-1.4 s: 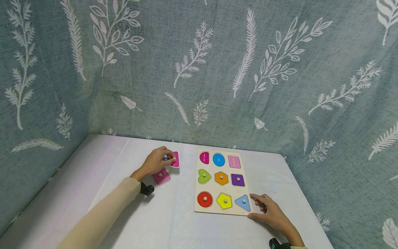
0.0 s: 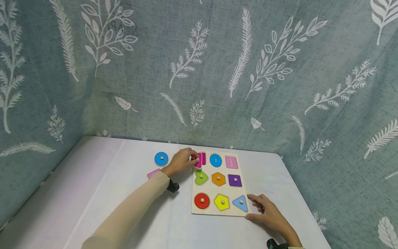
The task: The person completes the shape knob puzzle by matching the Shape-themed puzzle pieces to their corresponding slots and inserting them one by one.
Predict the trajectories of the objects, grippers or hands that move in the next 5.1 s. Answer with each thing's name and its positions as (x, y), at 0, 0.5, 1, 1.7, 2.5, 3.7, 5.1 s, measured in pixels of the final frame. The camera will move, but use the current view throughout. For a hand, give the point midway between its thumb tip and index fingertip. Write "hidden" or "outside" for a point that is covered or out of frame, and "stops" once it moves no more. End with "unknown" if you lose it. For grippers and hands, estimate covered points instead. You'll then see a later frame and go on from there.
left hand: (193, 160) (194, 159) (196, 160) (198, 157) (194, 156) (163, 160) (154, 158)

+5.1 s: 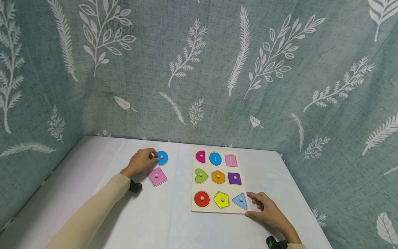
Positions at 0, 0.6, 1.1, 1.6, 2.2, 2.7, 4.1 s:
blue oval puzzle piece: (161, 158) (161, 157) (161, 158) (161, 156) (164, 157) (169, 158) (201, 157)
left hand: (153, 158) (157, 157) (157, 157) (157, 156) (160, 156) (165, 157) (197, 157)

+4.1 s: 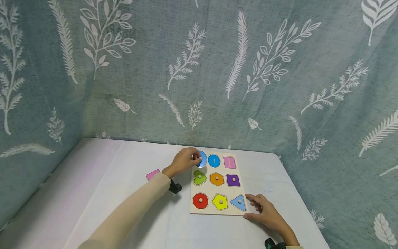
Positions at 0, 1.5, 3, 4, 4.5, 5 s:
blue oval puzzle piece: (200, 159) (213, 160) stops
left hand: (196, 159) (208, 159) (210, 159) (192, 160) (175, 170) (159, 174)

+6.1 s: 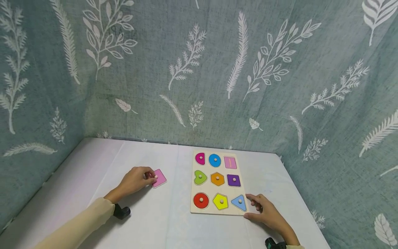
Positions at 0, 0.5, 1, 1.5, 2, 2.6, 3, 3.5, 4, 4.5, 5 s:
pink square puzzle piece: (157, 178) (157, 178) (157, 177) (160, 176) (165, 175) (169, 175) (174, 174) (179, 173) (185, 169) (193, 167) (200, 166)
left hand: (151, 178) (152, 178) (152, 177) (155, 175) (160, 175) (163, 175) (167, 174) (174, 172) (180, 169) (187, 167) (194, 165)

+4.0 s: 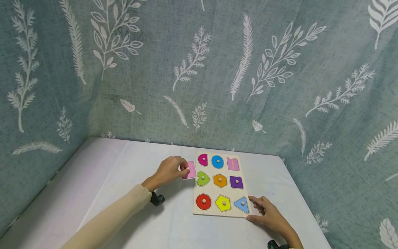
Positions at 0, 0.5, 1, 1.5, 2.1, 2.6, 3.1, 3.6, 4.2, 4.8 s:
pink square puzzle piece: (188, 170) (196, 168) (203, 167) (210, 166) (218, 164) (224, 164) (226, 162) (229, 164) (232, 165) (233, 165)
left hand: (183, 170) (190, 167) (197, 166) (204, 166) (213, 164) (218, 163) (220, 161) (223, 163) (227, 164) (228, 166)

